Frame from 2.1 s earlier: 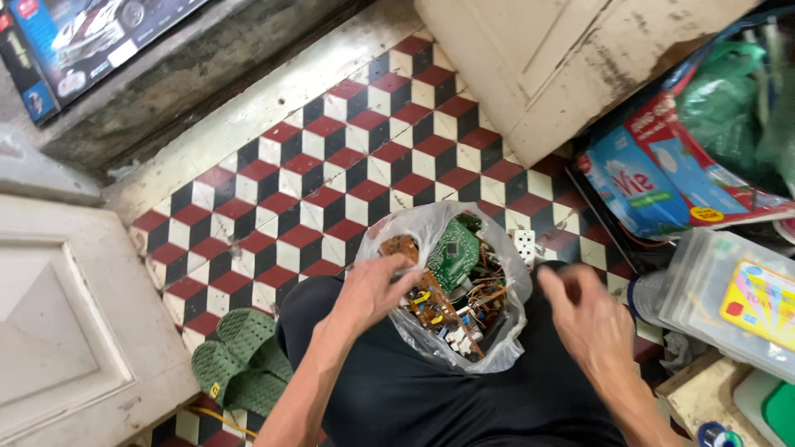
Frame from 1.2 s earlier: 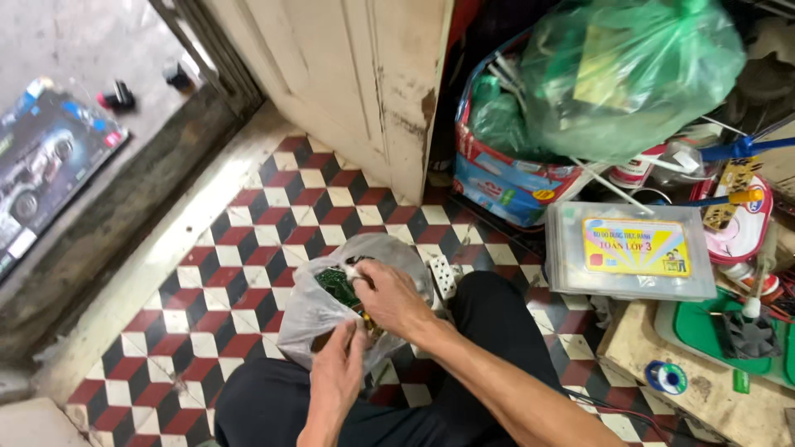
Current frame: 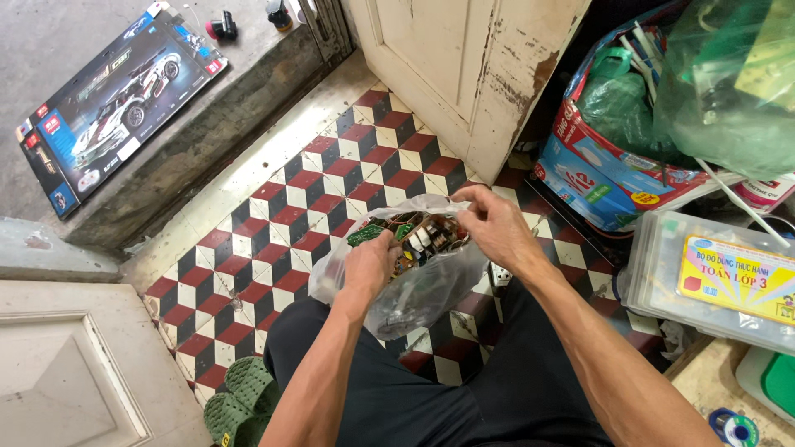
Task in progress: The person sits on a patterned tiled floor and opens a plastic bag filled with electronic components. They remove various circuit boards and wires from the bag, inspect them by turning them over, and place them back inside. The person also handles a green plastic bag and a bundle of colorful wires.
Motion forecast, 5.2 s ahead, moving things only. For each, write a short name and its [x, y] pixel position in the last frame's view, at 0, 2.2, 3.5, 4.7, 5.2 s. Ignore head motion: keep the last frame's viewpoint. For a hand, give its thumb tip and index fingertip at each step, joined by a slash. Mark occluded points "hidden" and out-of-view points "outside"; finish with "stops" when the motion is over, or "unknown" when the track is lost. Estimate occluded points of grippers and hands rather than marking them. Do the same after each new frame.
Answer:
translucent white plastic bag of circuit boards: [404, 261] [428, 246] [417, 222] [444, 208] [441, 209]
left hand: [401, 250]/[394, 248] [375, 192]/[358, 173] [333, 243]/[317, 219] [384, 204]/[368, 170] [433, 166]/[433, 119]
right hand: [465, 217]/[456, 202] [383, 270]/[390, 275] [423, 238]/[427, 233] [438, 251]/[424, 245] [476, 226]/[464, 214]

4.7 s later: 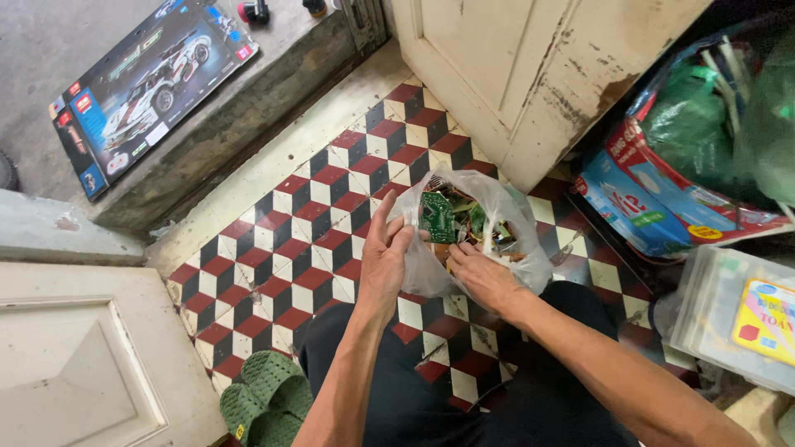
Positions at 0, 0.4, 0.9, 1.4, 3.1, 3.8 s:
translucent white plastic bag of circuit boards: [470, 233] [468, 241] [468, 241] [468, 254] [445, 278] [367, 323]
knotted green plastic bag with yellow paper inside: [770, 118] [770, 118] [770, 118] [770, 118] outside [590, 332]
left hand: [408, 232]/[393, 194] [464, 198]/[467, 147] [465, 200]/[438, 189] [458, 218]/[461, 218] [409, 272]/[404, 270] [313, 284]/[314, 283]
right hand: [458, 272]/[444, 265] [504, 261]/[491, 246] [457, 271]/[467, 255] [556, 240]/[545, 213] outside [623, 308]/[629, 293]

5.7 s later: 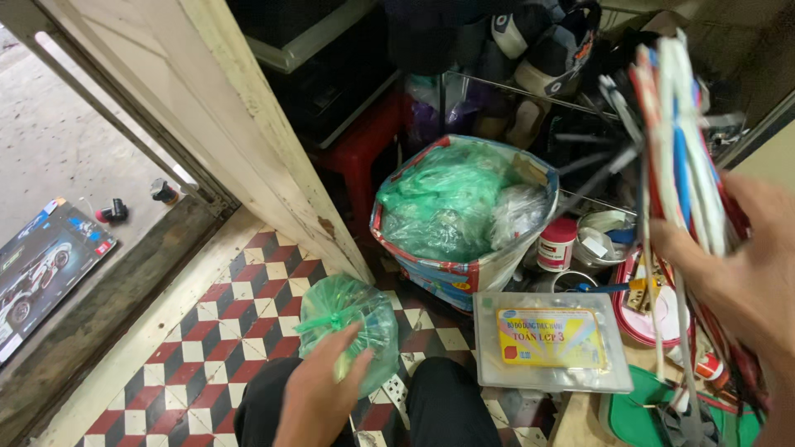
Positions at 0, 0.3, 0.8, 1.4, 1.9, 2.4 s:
bundle of red, white and blue wires: [683, 211] [638, 316] [555, 231] stops
small clear plastic bag of parts: [518, 214] [518, 214] [518, 211] [561, 164] [608, 206] [554, 312]
crumpled green plastic bag: [445, 199] [445, 199] [445, 199] [462, 211] [463, 207] [475, 173]
left hand: [359, 355]/[348, 323] [437, 245]/[421, 196] [429, 240]/[423, 220] [429, 239]/[426, 216] [434, 218]/[428, 209] [483, 131]/[469, 122]
right hand: [647, 234]/[674, 194] [619, 331]/[660, 323] [508, 237]/[510, 204] [590, 170]/[590, 159] [631, 216]/[632, 192] [556, 344]/[556, 327]

